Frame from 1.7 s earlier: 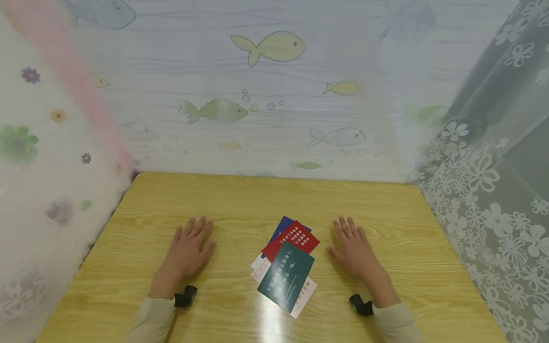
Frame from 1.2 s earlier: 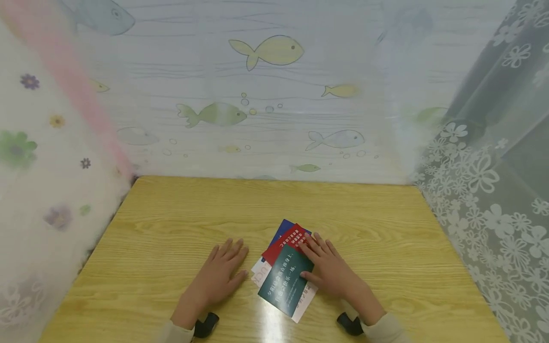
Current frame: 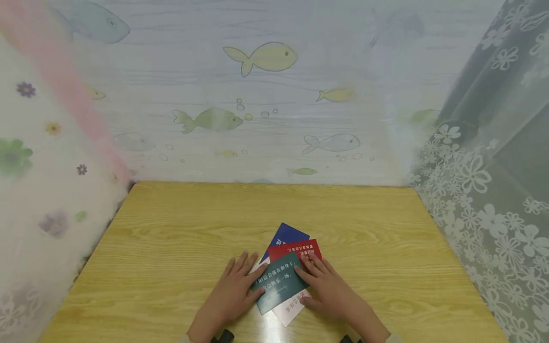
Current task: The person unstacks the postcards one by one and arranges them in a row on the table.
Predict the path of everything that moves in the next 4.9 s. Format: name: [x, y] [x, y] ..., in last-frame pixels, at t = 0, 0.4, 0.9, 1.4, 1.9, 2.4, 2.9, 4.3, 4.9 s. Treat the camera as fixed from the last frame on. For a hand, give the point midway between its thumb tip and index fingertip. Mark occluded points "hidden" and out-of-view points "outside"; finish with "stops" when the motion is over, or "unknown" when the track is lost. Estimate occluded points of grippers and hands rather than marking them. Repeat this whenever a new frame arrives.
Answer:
dark green postcard: [280, 283] [280, 286] [279, 287] [278, 288] [279, 290] [284, 289] [298, 279] [354, 229] [365, 218]
left hand: [264, 276] [262, 288] [255, 294] [253, 294] [253, 296] [255, 296] [269, 282] [331, 227] [343, 216]
right hand: [294, 283] [295, 280] [295, 277] [297, 280] [298, 281] [303, 281] [321, 275] [373, 231] [382, 220]

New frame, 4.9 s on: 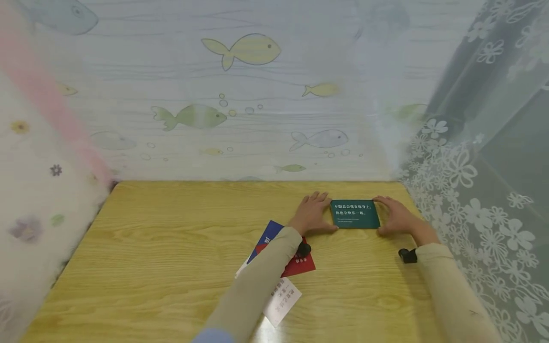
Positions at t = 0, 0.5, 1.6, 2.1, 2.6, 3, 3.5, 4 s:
red postcard: [293, 262] [293, 262] [293, 262] [293, 262] [293, 262] [293, 262] [293, 262] [276, 266]
right hand: [371, 216] [377, 213] [376, 214] [378, 212] [373, 214] [354, 221] [319, 238] [304, 254]

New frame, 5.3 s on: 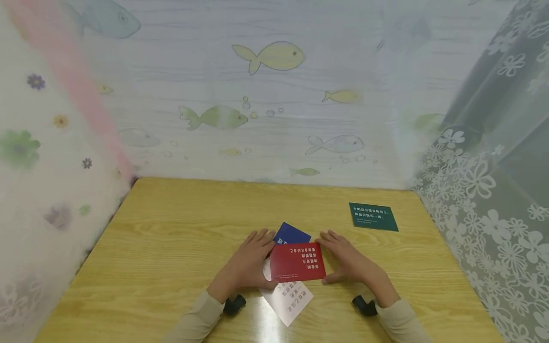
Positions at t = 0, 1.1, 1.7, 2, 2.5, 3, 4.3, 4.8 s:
red postcard: [297, 262] [297, 254] [297, 255] [297, 254] [299, 249] [308, 236] [329, 214] [332, 214]
left hand: [275, 262] [273, 254] [271, 254] [271, 253] [274, 248] [286, 235] [307, 213] [311, 211]
right hand: [316, 261] [318, 253] [318, 253] [317, 253] [319, 249] [327, 236] [344, 215] [348, 215]

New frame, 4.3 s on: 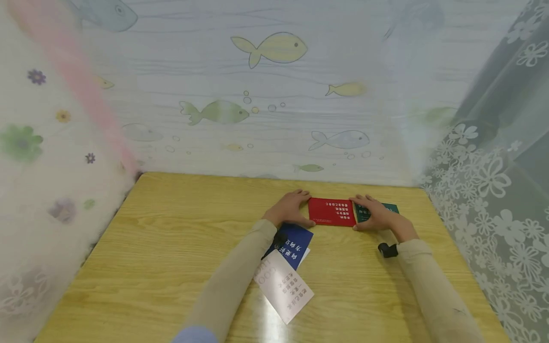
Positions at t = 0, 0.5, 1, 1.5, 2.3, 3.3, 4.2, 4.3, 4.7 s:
left hand: [310, 209] [314, 208] [314, 208] [313, 205] [313, 204] [314, 203] [287, 239] [284, 249] [271, 271]
right hand: [348, 213] [352, 213] [352, 213] [353, 212] [353, 211] [352, 210] [308, 260] [303, 271] [290, 306]

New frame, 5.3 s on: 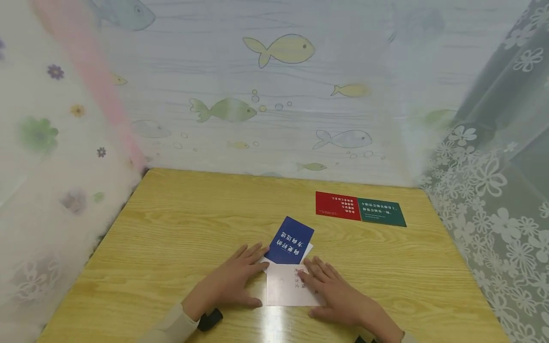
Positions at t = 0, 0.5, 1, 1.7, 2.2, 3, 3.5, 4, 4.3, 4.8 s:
pale pink postcard: [294, 285] [296, 286] [297, 288] [298, 280] [296, 280] [292, 273] [289, 265] [287, 250] [287, 239] [287, 221]
left hand: [264, 282] [268, 283] [270, 288] [269, 278] [266, 278] [262, 272] [262, 264] [261, 248] [262, 237] [264, 219]
right hand: [301, 291] [318, 284] [316, 285] [319, 278] [319, 277] [316, 270] [313, 263] [308, 249] [307, 238] [307, 222]

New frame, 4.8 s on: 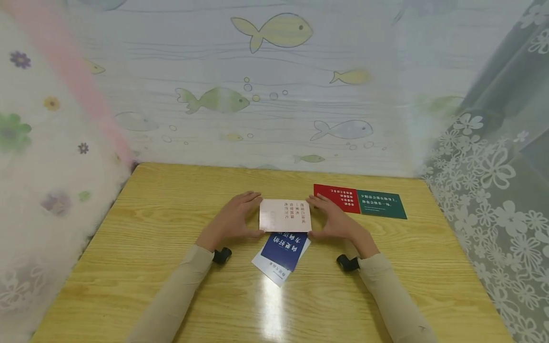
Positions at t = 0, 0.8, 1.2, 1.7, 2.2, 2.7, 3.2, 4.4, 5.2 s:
pale pink postcard: [285, 215] [290, 199] stops
left hand: [261, 215] [266, 198] [269, 194] stops
right hand: [305, 217] [307, 199] stops

